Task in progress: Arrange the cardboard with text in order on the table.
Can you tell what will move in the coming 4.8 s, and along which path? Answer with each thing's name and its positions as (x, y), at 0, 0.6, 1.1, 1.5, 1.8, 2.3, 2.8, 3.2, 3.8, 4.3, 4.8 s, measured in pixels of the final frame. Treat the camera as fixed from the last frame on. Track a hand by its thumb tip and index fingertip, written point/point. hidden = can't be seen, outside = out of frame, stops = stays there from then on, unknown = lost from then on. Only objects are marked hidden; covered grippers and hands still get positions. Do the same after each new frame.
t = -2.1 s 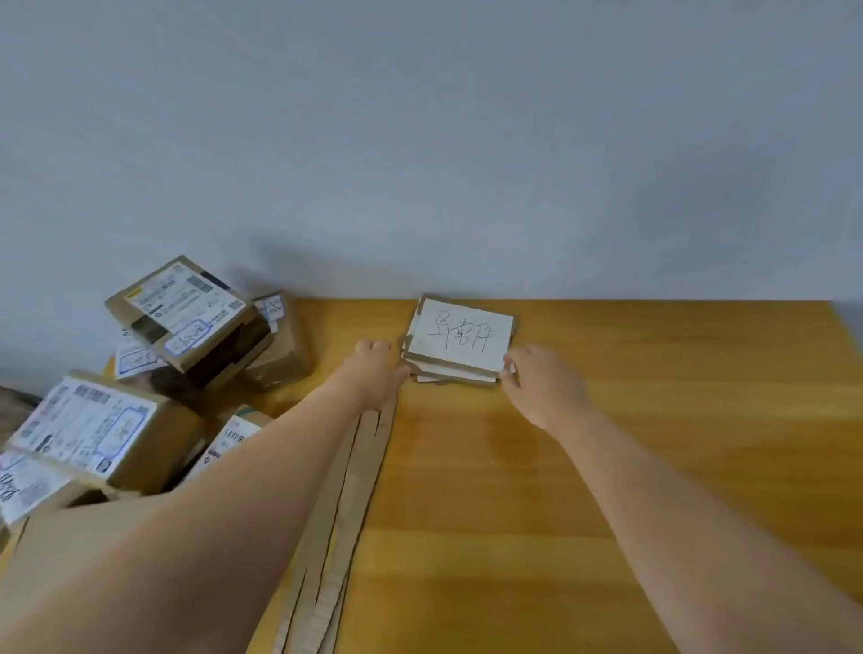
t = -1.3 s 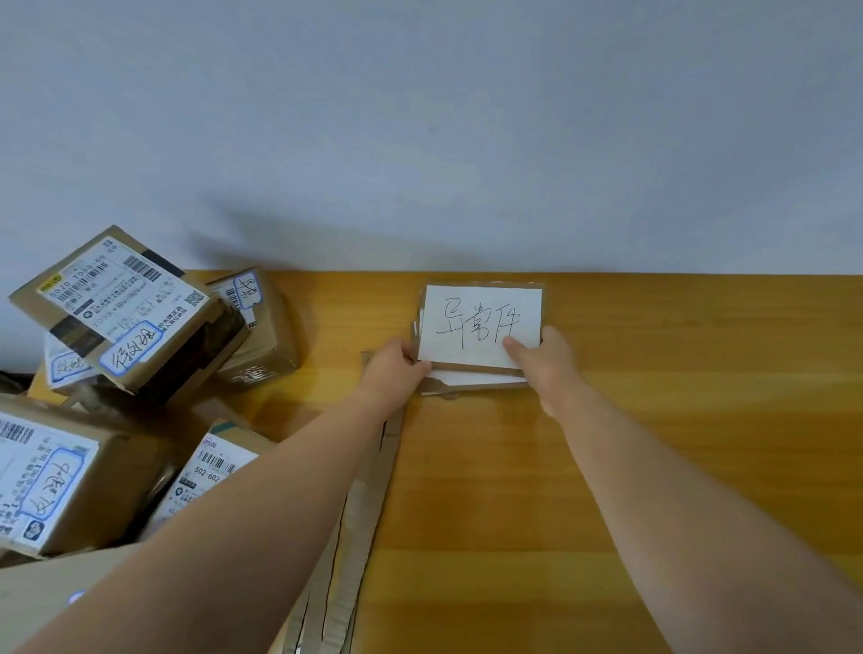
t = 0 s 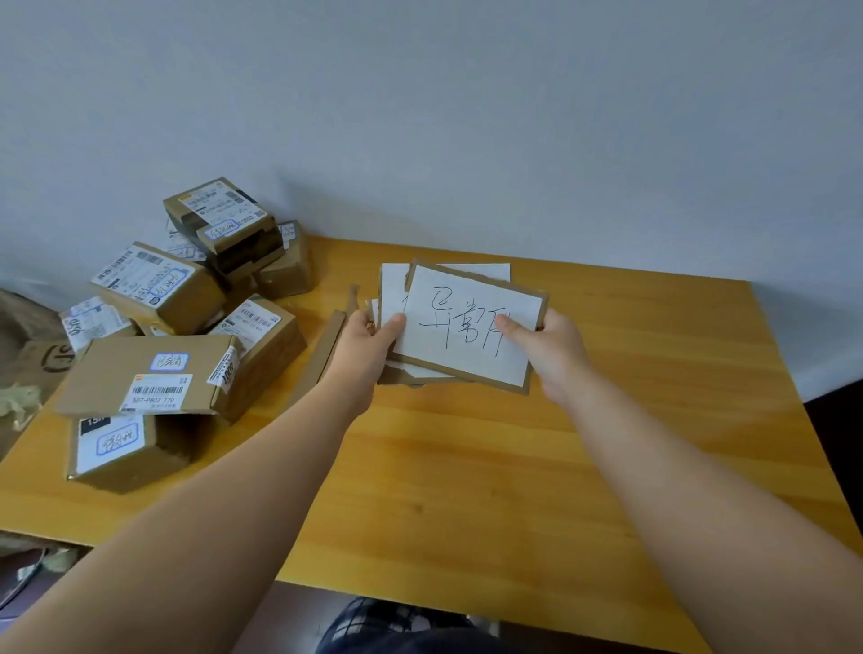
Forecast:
cardboard sign reading 异常件: (468, 326) (411, 318) (441, 263) (422, 267) stops
cardboard sign reading 待处理: (438, 313) (385, 308) (375, 334) (377, 321) (382, 317) (389, 311) (419, 295) (520, 298) (543, 269) (524, 288) (519, 287)
cardboard sign reading 处理中: hidden hidden hidden hidden hidden hidden hidden hidden (497, 319) (471, 315) (480, 309)
left hand: (399, 310)/(392, 312) (353, 279)/(344, 253) (343, 296)/(344, 278) (350, 285)/(352, 267) (355, 284)/(355, 267) (356, 278)/(352, 263) (381, 269)/(370, 270) (465, 290)/(466, 293) (464, 308)/(450, 297) (441, 301)/(441, 292) (450, 303)/(448, 294)
right hand: (496, 316)/(503, 306) (435, 305)/(442, 307) (457, 275)/(464, 266) (443, 269)/(451, 271) (436, 276)/(455, 279) (438, 274)/(467, 274) (442, 282)/(462, 286) (555, 299)/(565, 307) (575, 278)/(585, 282) (548, 295)/(556, 296) (540, 292)/(560, 295)

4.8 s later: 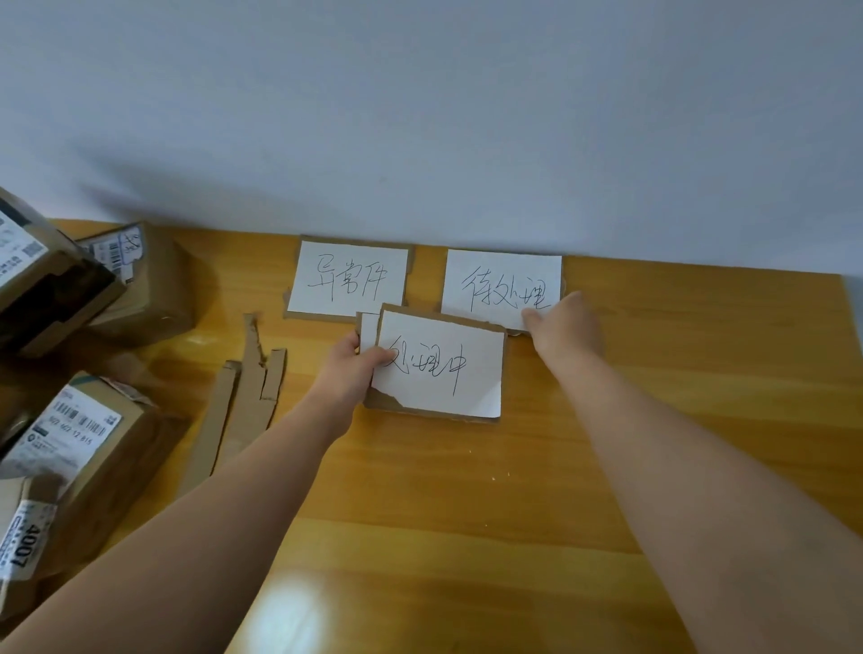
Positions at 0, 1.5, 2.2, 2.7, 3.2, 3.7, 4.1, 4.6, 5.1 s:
cardboard sign reading 处理中: (437, 363) (633, 401) (682, 320) (652, 302) (662, 303) (671, 306) (671, 306) (671, 306) (659, 301)
cardboard sign reading 已完成: hidden (527, 411) (589, 406) (584, 378) (586, 367) (674, 388) (797, 386) (805, 346) (797, 318)
left hand: (393, 351)/(388, 337) (514, 410)/(503, 391) (568, 386)/(558, 382) (561, 355)/(554, 351) (557, 349)/(552, 342) (642, 385)/(620, 369) (759, 389)/(738, 374) (705, 387)/(692, 347) (721, 368)/(707, 325)
right hand: (531, 310)/(561, 310) (703, 421)/(697, 421) (726, 332)/(725, 335) (686, 314)/(710, 329) (699, 310)/(735, 313) (772, 386)/(757, 386) outside (836, 358)/outside (819, 327)/outside

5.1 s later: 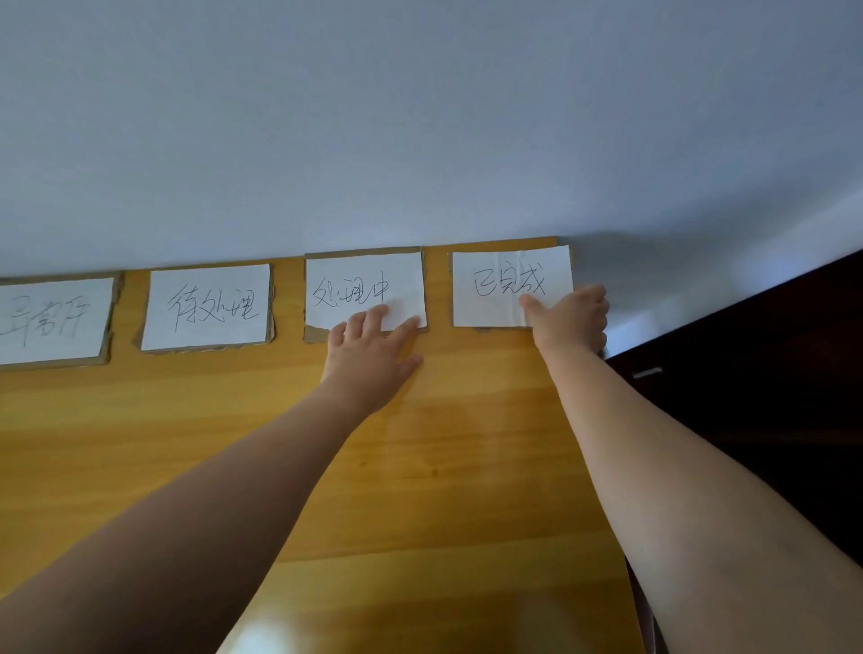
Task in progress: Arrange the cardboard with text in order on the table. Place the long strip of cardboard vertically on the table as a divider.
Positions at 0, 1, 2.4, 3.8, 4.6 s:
left hand: (421, 352)/(416, 310) (353, 386)/(342, 338) outside outside outside
right hand: (524, 293)/(582, 294) (508, 348)/(525, 329) outside outside outside

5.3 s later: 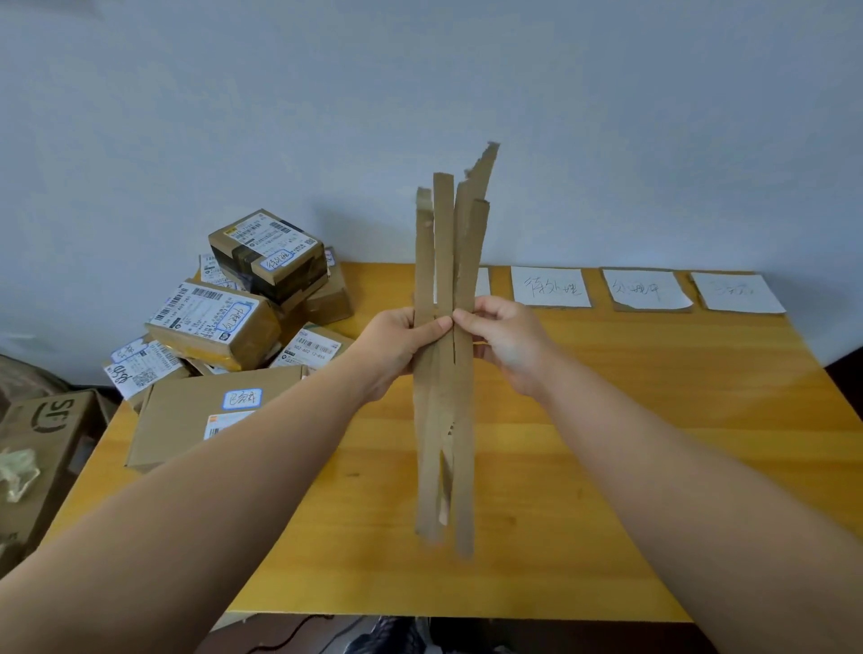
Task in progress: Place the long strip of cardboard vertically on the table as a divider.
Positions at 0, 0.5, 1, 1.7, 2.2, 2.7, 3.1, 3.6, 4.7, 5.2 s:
straight cardboard strip: (465, 378) (442, 439) (413, 431) (402, 415) (393, 415) (405, 402) stops
narrow cardboard strip: (445, 351) (406, 422) (342, 365) (350, 345) (348, 343) (363, 315) (455, 355) (535, 417) (520, 424) (518, 420)
wide cardboard strip with jagged tip: (449, 337) (393, 416) (335, 370) (342, 360) (340, 354) (354, 335) (440, 373) (512, 428) (442, 369) (444, 378)
long rough-edged cardboard strip: (425, 364) (373, 453) (325, 369) (335, 352) (334, 351) (342, 320) (418, 358) (493, 407) (435, 384) (436, 387)
left hand: (454, 319)/(457, 325) (401, 377)/(407, 378) (342, 333)/(350, 332) (354, 318)/(357, 316) (352, 316)/(356, 313) (369, 282)/(372, 281) (449, 305)/(446, 306) (529, 374)/(525, 370) (459, 346)/(454, 342) (457, 340)/(455, 344)
right hand: (454, 315)/(450, 320) (429, 374)/(429, 385) (418, 372)/(418, 366) (407, 363)/(412, 361) (402, 355)/(409, 355) (435, 327)/(442, 329) (499, 317)/(498, 325) (524, 357)/(522, 363) (519, 376)/(517, 376) (515, 366)/(513, 368)

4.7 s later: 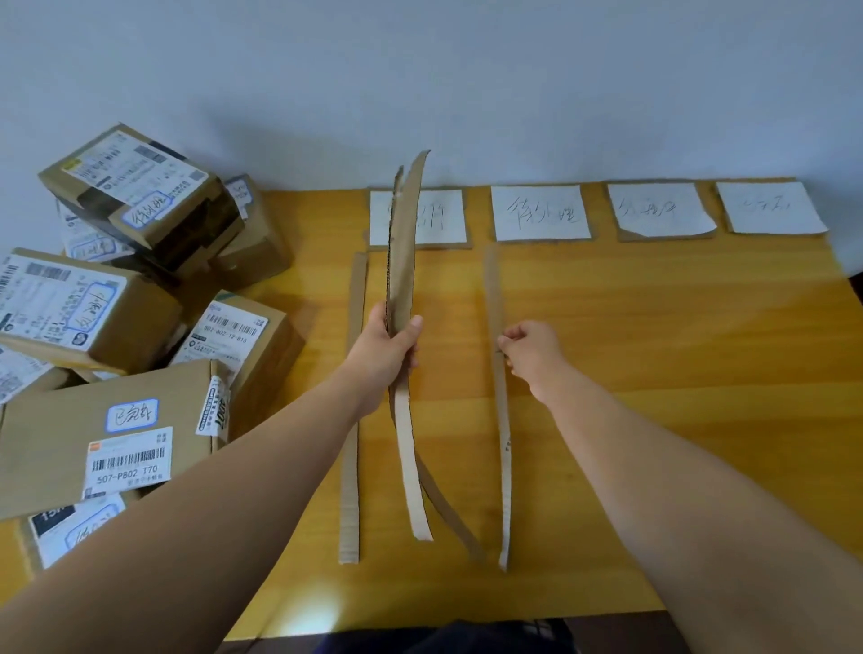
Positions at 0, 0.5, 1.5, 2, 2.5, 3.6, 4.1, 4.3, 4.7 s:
wide cardboard strip with jagged tip: (401, 348) (405, 355) (436, 337) (615, 359) (662, 355) (640, 379) stops
long rough-edged cardboard strip: (394, 367) (395, 360) (452, 388) (671, 426) (670, 427) (645, 345) (730, 352) (786, 344) (859, 386)
left hand: (422, 316)/(416, 308) (420, 305)/(418, 308) (438, 272)/(444, 268) (621, 277)/(613, 277) (596, 308)/(599, 332) (584, 300)/(589, 309) (631, 281)/(624, 297) (672, 265)/(666, 284) (738, 273)/(732, 280)
right hand: (501, 338)/(499, 341) (496, 323)/(495, 325) (544, 289)/(544, 295) (633, 257)/(618, 271) (665, 310)/(666, 320) (639, 333)/(658, 345) (664, 295)/(651, 312) (684, 286)/(666, 302) (782, 311)/(772, 319)

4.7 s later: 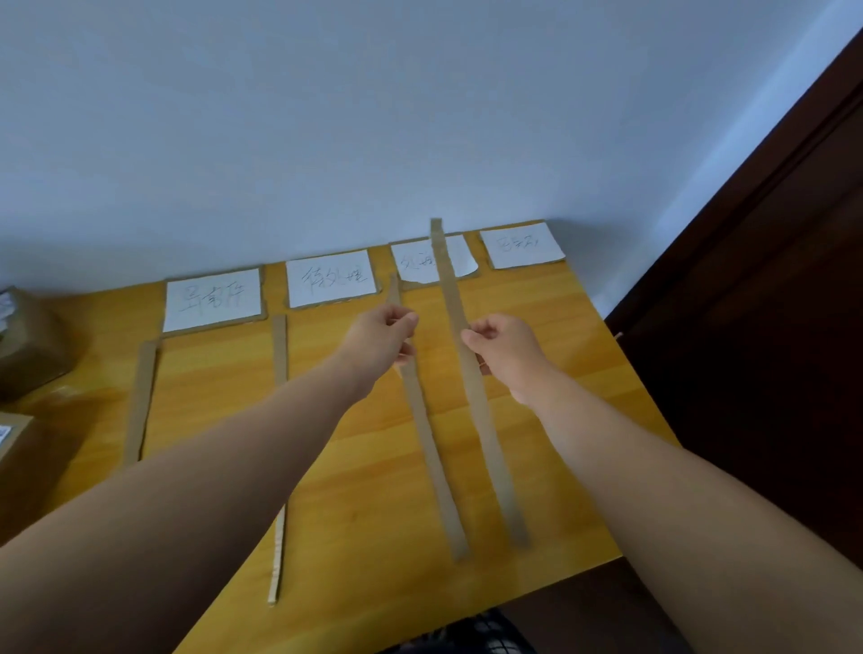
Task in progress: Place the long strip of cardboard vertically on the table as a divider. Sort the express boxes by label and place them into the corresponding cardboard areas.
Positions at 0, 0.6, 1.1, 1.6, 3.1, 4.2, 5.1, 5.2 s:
long rough-edged cardboard strip: (473, 383) (545, 377) (531, 386) (531, 388) (446, 407) stops
flat brown box with labels: outside outside outside outside outside outside (9, 363) (40, 338)
left hand: (410, 309)/(416, 314) (453, 327)/(454, 329) (447, 336)/(445, 332) (433, 345)/(431, 340) outside outside outside outside
right hand: (465, 332)/(462, 339) (530, 335)/(529, 336) (517, 344)/(521, 349) (520, 339)/(530, 345) (45, 462)/(54, 472) outside (66, 343)/(78, 333) (115, 318)/(107, 315)

